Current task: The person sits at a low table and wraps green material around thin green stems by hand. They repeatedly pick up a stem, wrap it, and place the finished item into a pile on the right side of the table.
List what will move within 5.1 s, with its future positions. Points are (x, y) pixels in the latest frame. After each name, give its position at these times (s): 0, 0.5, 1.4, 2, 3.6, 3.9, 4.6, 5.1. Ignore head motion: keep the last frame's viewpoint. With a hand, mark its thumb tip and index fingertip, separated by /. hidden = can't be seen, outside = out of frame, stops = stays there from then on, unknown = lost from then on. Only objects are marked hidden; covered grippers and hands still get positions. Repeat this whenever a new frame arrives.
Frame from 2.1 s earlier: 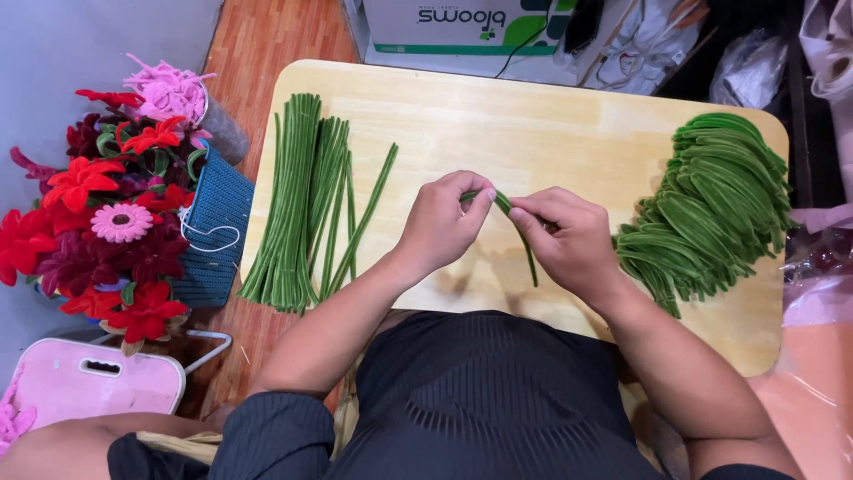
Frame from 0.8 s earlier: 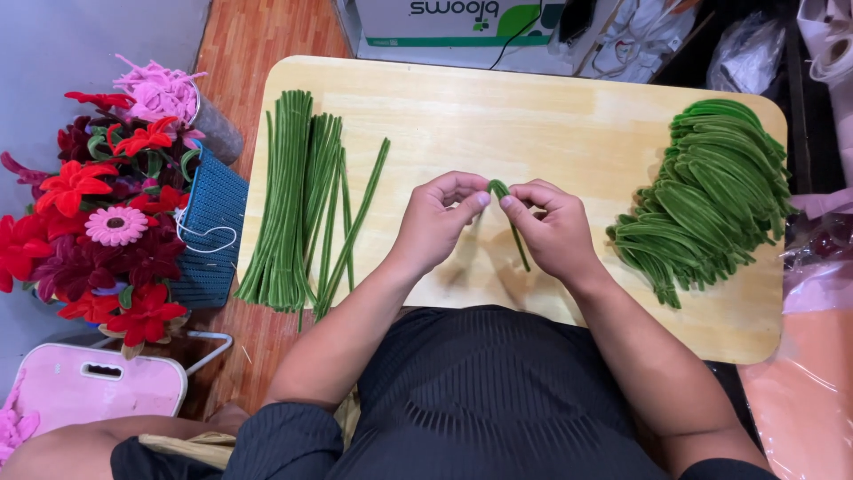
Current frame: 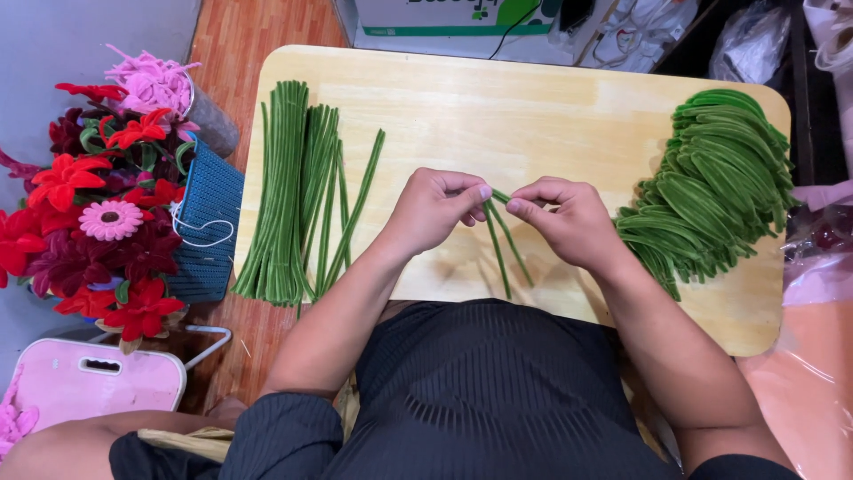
green pipe-cleaner leaf: (493, 205) (504, 208) (501, 235) (513, 230) (486, 178) (486, 178) (479, 174) (510, 193)
left hand: (484, 191)/(492, 193) (485, 179)/(494, 180) (483, 226)/(488, 219) (479, 213)/(481, 213) (490, 226)/(522, 174) (498, 223)/(525, 169) (491, 228)/(524, 166) (505, 193)/(507, 165)
right hand: (511, 201)/(507, 196) (498, 204)/(494, 201) (503, 242)/(496, 247) (528, 239)/(518, 242) unknown

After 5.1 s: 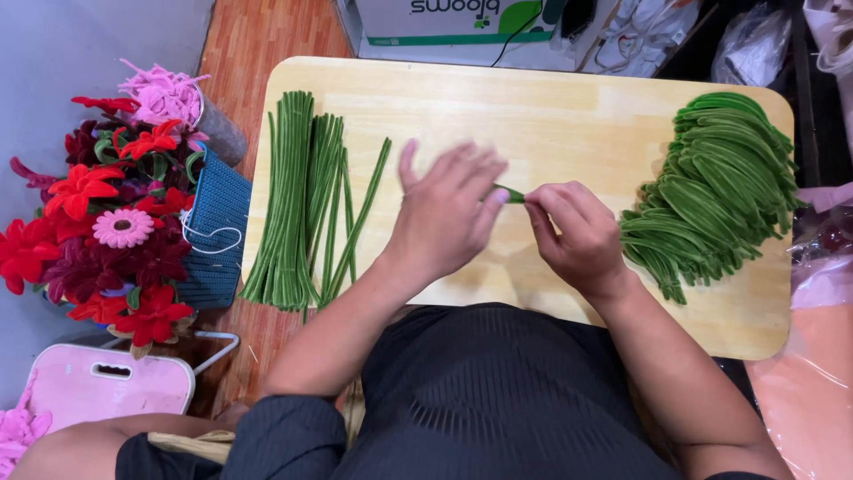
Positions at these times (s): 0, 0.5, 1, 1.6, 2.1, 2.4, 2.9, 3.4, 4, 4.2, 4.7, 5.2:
green pipe-cleaner leaf: (509, 195) (515, 199) (520, 224) (503, 213) (481, 192) (494, 198) (478, 190) (480, 220) (496, 217) (498, 221) (487, 219) (476, 180)
left hand: (505, 195)/(506, 167) (508, 195)/(495, 214) (517, 221)/(506, 234) (499, 216)/(488, 222) (492, 187)/(502, 186) (497, 192)/(494, 198) (492, 185)/(499, 186) (494, 211)/(490, 215) (495, 220)/(491, 223) (496, 221)/(490, 225) (496, 219)/(498, 223) (514, 205)/(515, 198)
right hand: (526, 199)/(527, 197) (541, 201)/(543, 191) (538, 189)/(537, 187) (510, 210)/(514, 212) (504, 204)/(502, 202) (513, 211)/(513, 211) (501, 196)/(503, 187) (508, 203)/(510, 204) (512, 216)/(504, 231) (505, 221)/(508, 236) (520, 218)/(518, 224) (515, 207)/(503, 222)

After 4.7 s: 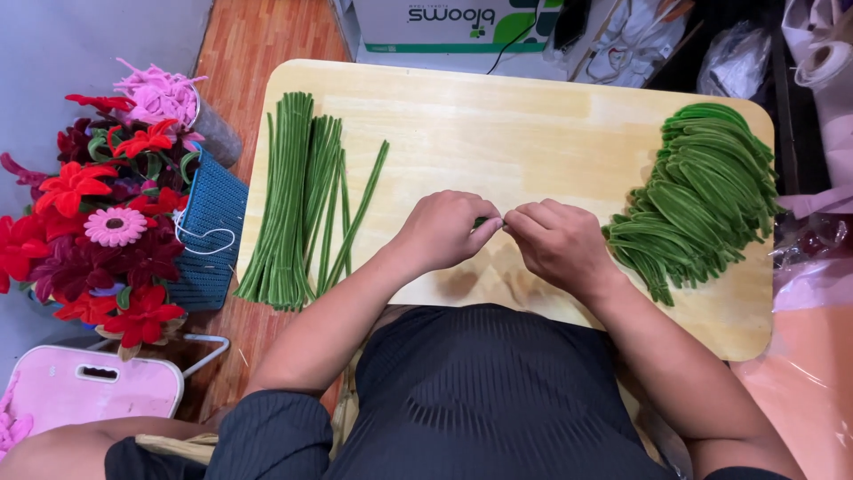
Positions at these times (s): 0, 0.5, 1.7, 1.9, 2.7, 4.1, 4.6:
green pipe-cleaner leaf: (482, 221) (472, 182) (739, 168) (740, 164) hidden hidden hidden
bundle of straight green pipe cleaners: (295, 203) (295, 203) (295, 203) (295, 203) (295, 203) (290, 196) (297, 183)
left hand: (492, 221)/(494, 225) (509, 207)/(510, 201) (447, 180)/(448, 170) (450, 184)/(451, 177) (344, 192)/(331, 169) (362, 209)/(339, 177) (298, 215)/(260, 180)
right hand: (514, 220)/(513, 226) (510, 210)/(498, 224) (772, 209)/(784, 199) (773, 209)/(790, 196) (528, 194)/(527, 178) (365, 214)/(349, 189) (315, 268)/(299, 220)

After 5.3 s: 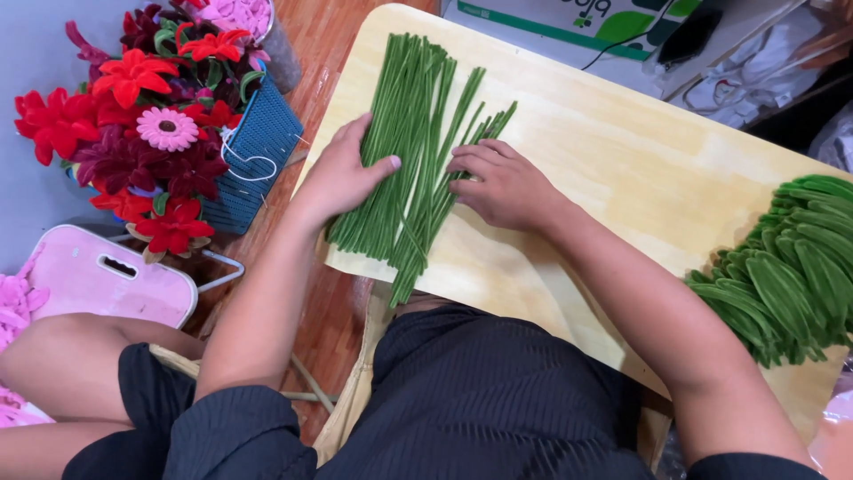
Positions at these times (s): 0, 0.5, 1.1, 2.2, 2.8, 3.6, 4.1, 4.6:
bundle of straight green pipe cleaners: (400, 153) (400, 133) (404, 157) stops
green pipe cleaner: hidden hidden (505, 183) (616, 220) (582, 209) (577, 198) (569, 198) (577, 196)
left hand: (398, 162)/(367, 116) (451, 208)/(449, 169) (485, 227)/(470, 193) (572, 136)/(586, 134) (588, 139)/(608, 133) (573, 131)/(585, 136) (564, 132)/(574, 136) (576, 129)/(587, 132)
right hand: (454, 199)/(451, 186) (481, 159)/(489, 147) (506, 172)/(509, 183) (614, 247)/(627, 213) (600, 188)/(593, 196) (581, 221)/(575, 226) (573, 223)/(573, 219) (559, 180)/(570, 176)

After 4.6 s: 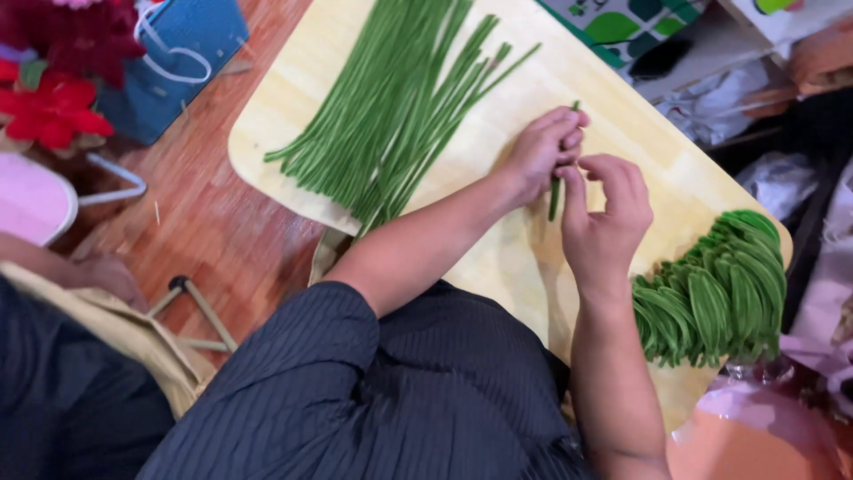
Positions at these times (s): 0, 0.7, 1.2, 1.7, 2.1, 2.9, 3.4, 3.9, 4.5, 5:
green pipe cleaner: (557, 184) (554, 185) (611, 166) (653, 180) (615, 185) (571, 173) (553, 199) (551, 204) (541, 224) (587, 188)
green pipe cleaner: hidden (534, 105) (688, 258) (700, 212) (682, 190) (604, 185) (605, 211) (630, 231) (603, 220) (666, 176)
left hand: (575, 115)/(585, 120) (589, 123)/(595, 121) (590, 131)/(587, 135) (605, 171)/(609, 165) (621, 170)/(632, 149) (598, 156)/(598, 148) (601, 156)/(607, 148) (612, 148)/(612, 162) (625, 183)/(617, 198) (624, 191)/(638, 183)
right hand: (562, 163)/(574, 160) (587, 144)/(561, 136) (684, 222)/(692, 215) (691, 175)/(690, 192) (657, 171)/(654, 176) (609, 192)/(583, 214) (594, 224)/(617, 193) (724, 269)/(714, 263) (629, 150)/(632, 135) (740, 137)/(720, 129)

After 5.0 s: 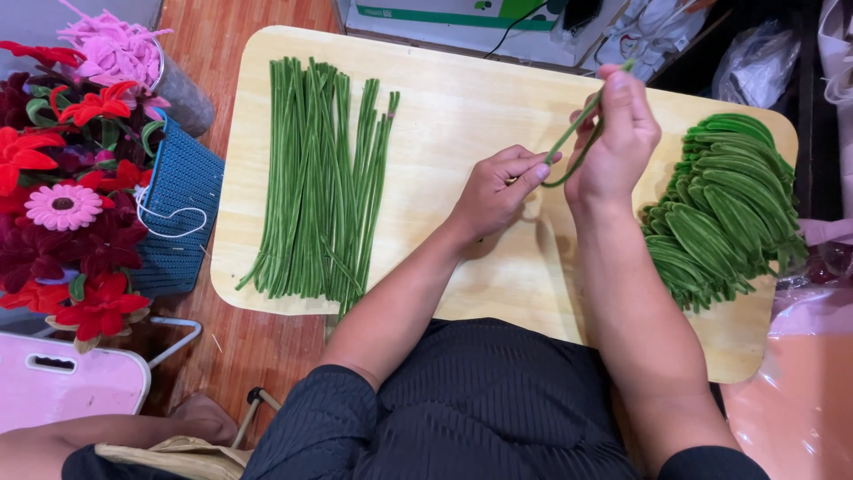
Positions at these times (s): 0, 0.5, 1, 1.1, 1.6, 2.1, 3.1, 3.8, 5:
green pipe cleaner: (512, 181) (513, 180) (427, 210) (425, 220) (460, 264) (486, 267) (486, 234) (487, 216) (517, 207)
green pipe cleaner: (573, 140) (611, 123) (585, 130) (549, 161) (532, 236) (527, 244) (525, 232) (522, 231) (536, 251)
left hand: (545, 170)/(558, 155) (540, 162)/(548, 151) (527, 165)/(532, 166) (527, 174)/(529, 178) (509, 239)/(522, 245) (510, 248)/(517, 244) (516, 231)/(513, 226) (516, 231)/(515, 222) (503, 191)/(504, 192)
right hand: (613, 77)/(596, 77) (696, 74)/(677, 65) (666, 111)/(770, 73) (574, 170)/(593, 126) (542, 233)/(556, 241) (526, 239)/(515, 245) (529, 224)/(518, 225) (527, 228)/(519, 227) (530, 214)/(520, 208)

